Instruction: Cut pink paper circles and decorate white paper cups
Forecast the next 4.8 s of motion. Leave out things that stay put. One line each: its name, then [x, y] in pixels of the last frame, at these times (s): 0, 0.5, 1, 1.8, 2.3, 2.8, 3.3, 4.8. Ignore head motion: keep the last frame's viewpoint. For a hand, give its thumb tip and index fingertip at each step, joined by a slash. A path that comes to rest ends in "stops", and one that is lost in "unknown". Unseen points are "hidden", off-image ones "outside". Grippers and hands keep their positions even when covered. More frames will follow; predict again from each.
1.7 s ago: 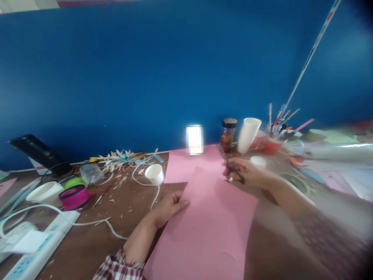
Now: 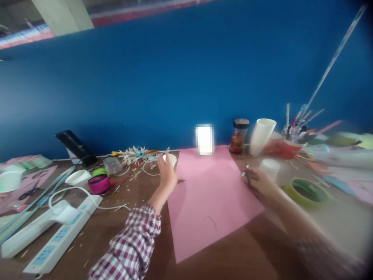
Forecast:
pink paper sheet: [211, 202] [216, 197] [215, 196] [210, 195] [210, 193] [208, 189] [207, 192] [206, 188]
black-handled scissors: [246, 174] [250, 175] [265, 184] [255, 192] [251, 191] [248, 191] [248, 190] [266, 194]
white paper cup: [170, 161] [163, 164] stops
left hand: [173, 167]/[167, 153] [194, 193]/[193, 178] [233, 247]/[235, 242] [196, 206]/[197, 206] [210, 207]/[211, 206] [209, 198]/[213, 197] [210, 203]/[209, 205] [218, 212]/[219, 209]
right hand: [240, 176]/[240, 171] [247, 174]/[249, 170] [254, 184]/[259, 178] [245, 191]/[251, 183] [240, 193]/[247, 186] [240, 192]/[244, 187] [240, 190]/[245, 185] [257, 196]/[258, 193]

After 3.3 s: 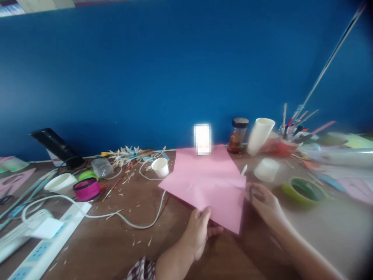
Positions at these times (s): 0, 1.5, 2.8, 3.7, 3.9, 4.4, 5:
pink paper sheet: [209, 194] [208, 191] [205, 206] [196, 202] [198, 203] [197, 208] [199, 209]
black-handled scissors: [251, 191] [270, 196] [261, 205] [259, 243] [257, 252] [256, 241] [254, 239]
left hand: [212, 206]/[211, 208] [221, 216]/[222, 212] [217, 222]/[217, 216] [219, 211]/[234, 212] [218, 212]/[231, 212] [219, 220]/[245, 228] [222, 222]/[249, 231]
right hand: [243, 192]/[247, 186] [261, 198]/[261, 194] [251, 209]/[253, 202] [258, 238]/[247, 249] [256, 245]/[247, 266] [255, 235]/[246, 254] [250, 233]/[244, 252]

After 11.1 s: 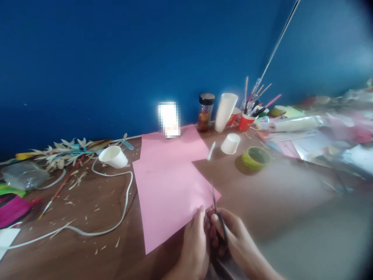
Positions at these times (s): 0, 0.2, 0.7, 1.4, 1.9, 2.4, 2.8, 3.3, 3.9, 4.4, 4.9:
left hand: [207, 206]/[214, 222] [206, 206]/[214, 222] [206, 205]/[215, 223] [203, 205]/[212, 220] [202, 201]/[210, 216] [200, 203]/[209, 220] [203, 204]/[212, 224] [202, 205]/[212, 227] [202, 204]/[213, 228] [201, 204]/[213, 224] [200, 203]/[208, 215]
right hand: [209, 215]/[210, 224] [209, 216]/[211, 225] [208, 218]/[213, 227] [208, 213]/[211, 226] [207, 220]/[211, 229] [207, 222]/[212, 232] [208, 220]/[210, 227] [208, 219]/[210, 228] [211, 217]/[209, 227] [210, 218]/[210, 228] [210, 222]/[214, 233]

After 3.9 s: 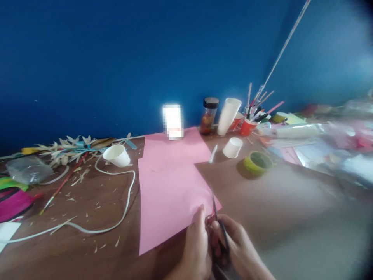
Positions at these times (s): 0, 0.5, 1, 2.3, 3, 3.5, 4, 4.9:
pink paper sheet: [171, 200] [171, 199] [170, 197] [175, 195] stops
left hand: [204, 206]/[214, 231] [202, 206]/[215, 227] [201, 206]/[209, 217] [202, 205]/[211, 218] [202, 204]/[213, 223] [202, 204]/[214, 215] [202, 202]/[209, 208] [203, 204]/[212, 217]
right hand: [212, 219]/[210, 230] [212, 221]/[211, 231] [212, 225]/[215, 236] [213, 226]/[211, 233] [214, 223]/[214, 235] [214, 223]/[213, 234] [213, 223]/[215, 238] [214, 223]/[214, 235]

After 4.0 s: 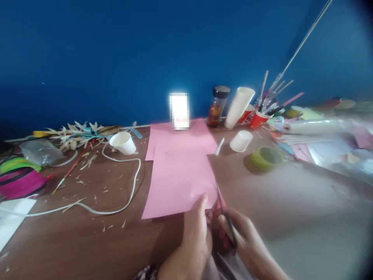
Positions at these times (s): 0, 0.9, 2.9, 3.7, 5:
left hand: [207, 193]/[214, 199] [207, 195]/[217, 208] unknown

